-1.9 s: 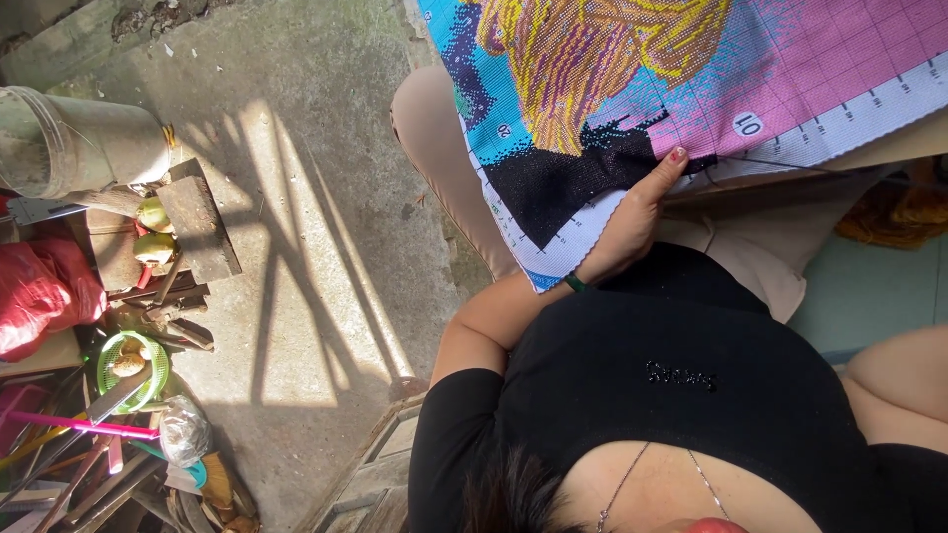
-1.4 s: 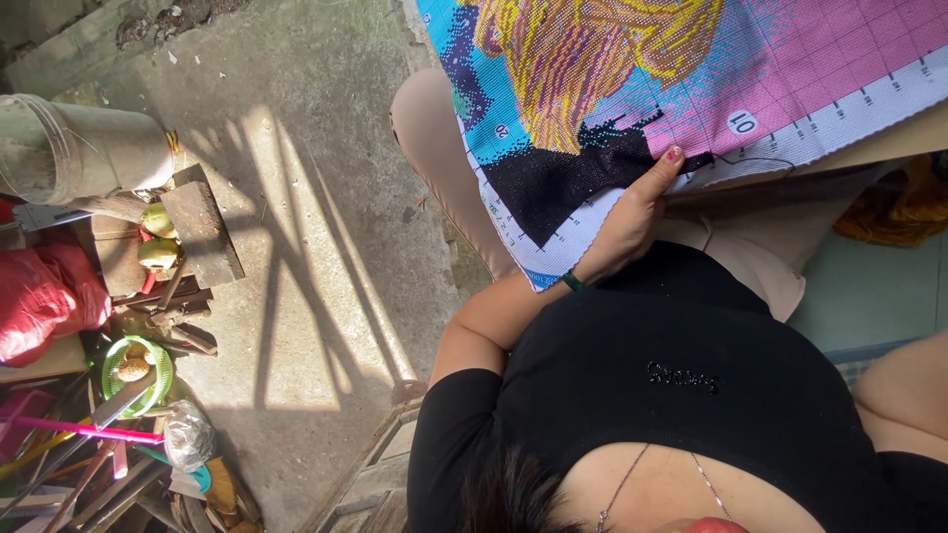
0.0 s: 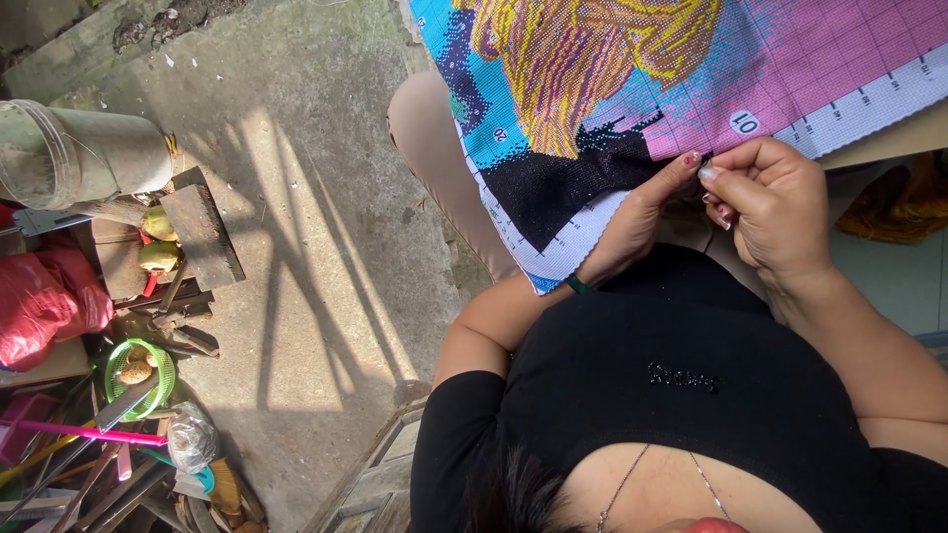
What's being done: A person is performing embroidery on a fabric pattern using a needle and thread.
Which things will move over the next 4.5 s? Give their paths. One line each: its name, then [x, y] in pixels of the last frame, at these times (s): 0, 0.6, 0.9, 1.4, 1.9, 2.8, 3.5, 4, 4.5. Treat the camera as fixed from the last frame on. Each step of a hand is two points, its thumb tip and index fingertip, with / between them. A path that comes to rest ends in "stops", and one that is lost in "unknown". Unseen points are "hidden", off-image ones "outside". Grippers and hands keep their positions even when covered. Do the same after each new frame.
needle with black thread: [702, 166] [695, 173] [698, 159] [774, 164] [846, 169] [703, 166] [700, 163] stops
left hand: [686, 162]/[713, 177] [681, 156]/[703, 163] [681, 161]/[707, 158] [670, 149]/[680, 141] [674, 161]/[696, 152] [674, 161]/[697, 160] [679, 151]/[707, 153] [678, 152]/[701, 147] [685, 161]/[712, 171]
right hand: [712, 175]/[716, 169] [712, 168]/[714, 171] [714, 153]/[751, 125] unknown

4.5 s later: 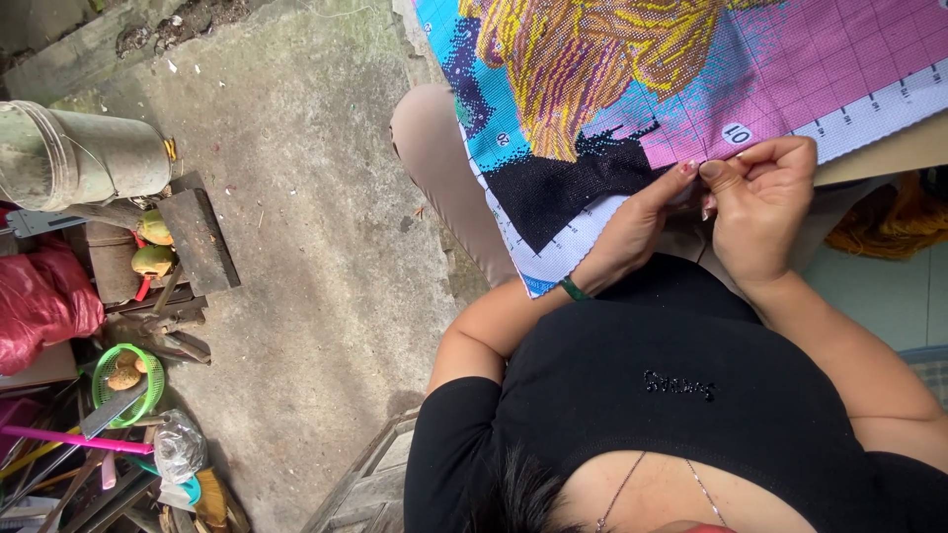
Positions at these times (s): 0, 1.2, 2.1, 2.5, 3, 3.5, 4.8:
needle with black thread: [701, 167] [849, 162] [701, 175] [700, 174] [696, 180] [703, 166] [710, 173]
left hand: [686, 169]/[712, 181] [687, 180]/[695, 173] [687, 177]/[713, 189] [688, 176]/[716, 192] [682, 161]/[707, 160] [686, 175]/[717, 166] [693, 172]/[721, 180]
right hand: [707, 163]/[753, 158] [899, 182]/[901, 185] [711, 184]/[709, 177] [710, 181]/[712, 175] [706, 183]/[711, 183] [717, 154]/[776, 100] [720, 183]/[718, 176]

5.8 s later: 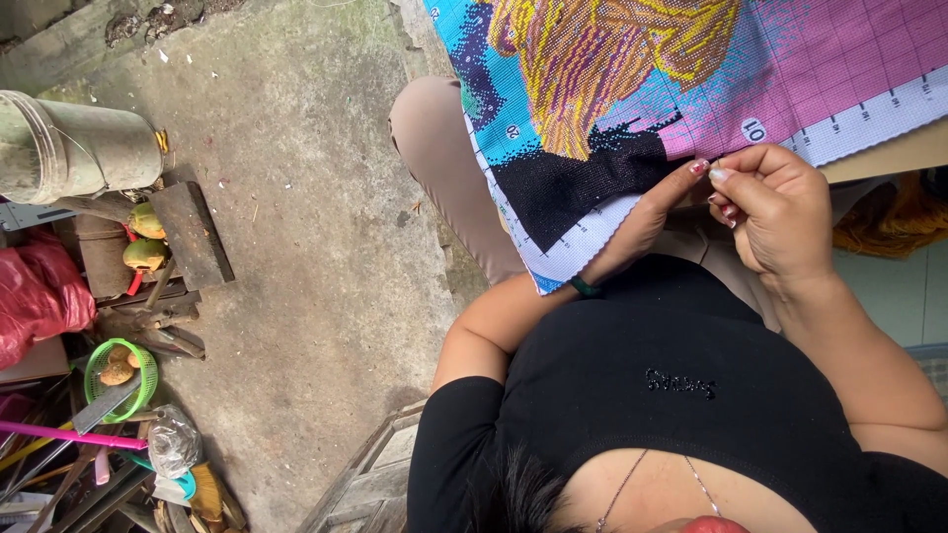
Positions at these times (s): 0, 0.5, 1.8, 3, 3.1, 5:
needle with black thread: [711, 167] [704, 173] [847, 174] [710, 172] [709, 172] [836, 177]
left hand: [695, 169]/[723, 175] [692, 155]/[716, 158] [690, 172]/[706, 160] [690, 177]/[721, 181] [690, 176]/[720, 181] [673, 165]/[686, 152]
right hand: [722, 175]/[722, 169] [716, 173]/[721, 173] [914, 188]/[894, 177] [723, 181]/[720, 171] [721, 181]/[720, 171] [932, 199]/[909, 183]

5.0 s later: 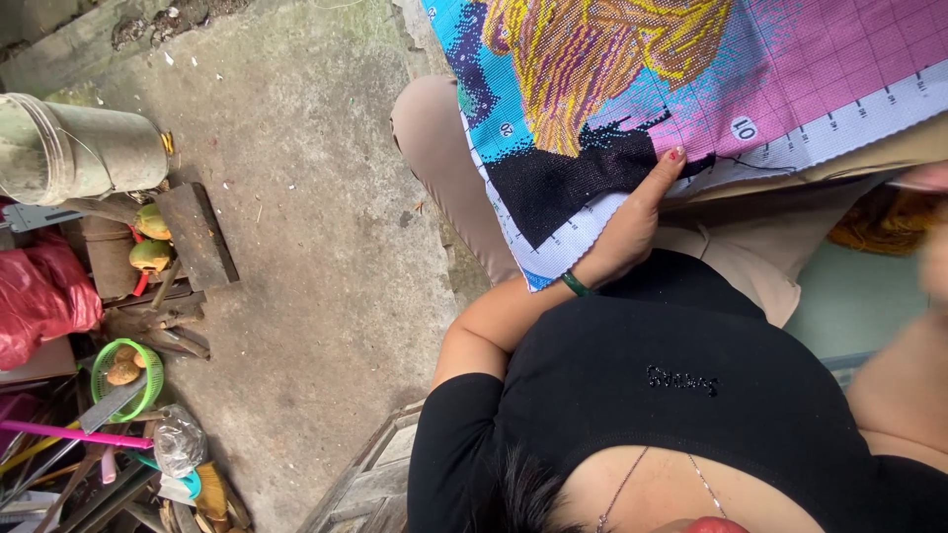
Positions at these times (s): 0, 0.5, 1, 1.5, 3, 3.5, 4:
needle with black thread: [837, 175] [702, 171] [701, 171] [693, 174] hidden hidden [813, 179]
left hand: [672, 164]/[686, 151] [684, 162]/[709, 172] [683, 165]/[715, 173] [683, 156]/[710, 165] [681, 150]/[691, 139] [686, 142]/[691, 141] [684, 156]/[690, 146]
right hand: [935, 196]/[911, 180] [715, 179]/[713, 171] [714, 178]/[714, 173] [700, 175]/[707, 175] unknown

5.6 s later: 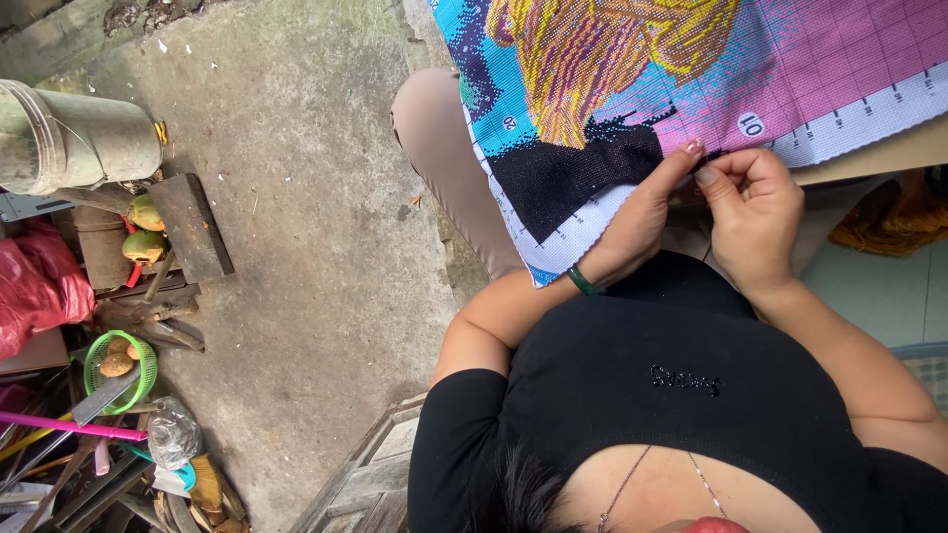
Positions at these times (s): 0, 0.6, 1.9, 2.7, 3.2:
needle with black thread: [699, 167] [689, 174] [828, 159] [696, 174] [691, 173]
left hand: [687, 153]/[715, 155] [680, 154]/[706, 150] [672, 157]/[687, 144] [681, 160]/[710, 165] [680, 149]/[708, 158]
right hand: [703, 172]/[711, 173] [697, 169]/[712, 170] [854, 170]/[855, 164] [710, 181]/[707, 169] [700, 178]/[704, 170]

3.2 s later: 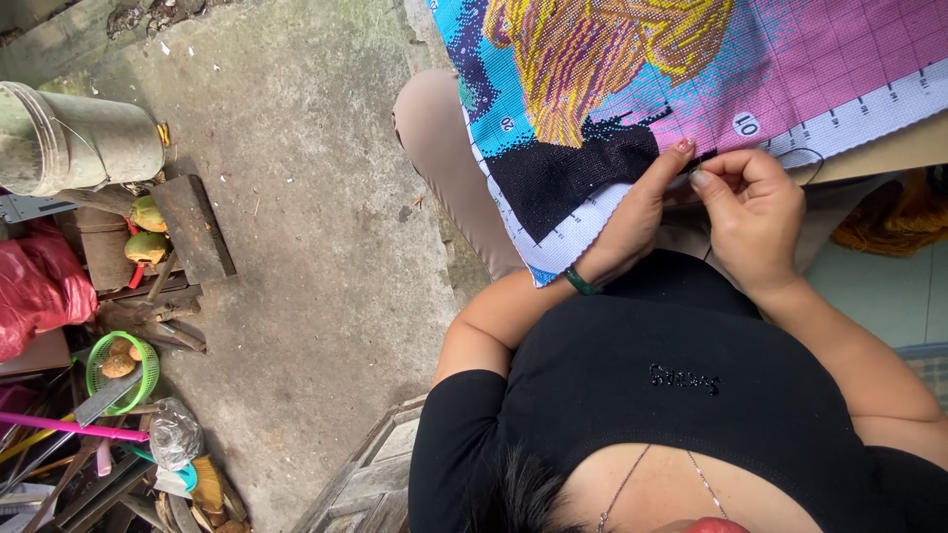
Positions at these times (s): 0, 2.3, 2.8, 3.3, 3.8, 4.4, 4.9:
needle with black thread: [692, 173] [802, 167] [695, 172] [696, 172] [695, 168] [689, 175] [691, 154]
left hand: [681, 150]/[709, 158] [675, 156]/[678, 139] [677, 157]/[706, 168] [677, 159]/[710, 165] [684, 161]/[708, 164] [678, 155]/[702, 151] [678, 156]/[710, 161]
right hand: [701, 179]/[705, 170] [907, 172]/[916, 167] [706, 181]/[704, 171] [708, 181]/[707, 169] [705, 177]/[704, 169] [702, 174]/[708, 175] [697, 151]/[718, 121]

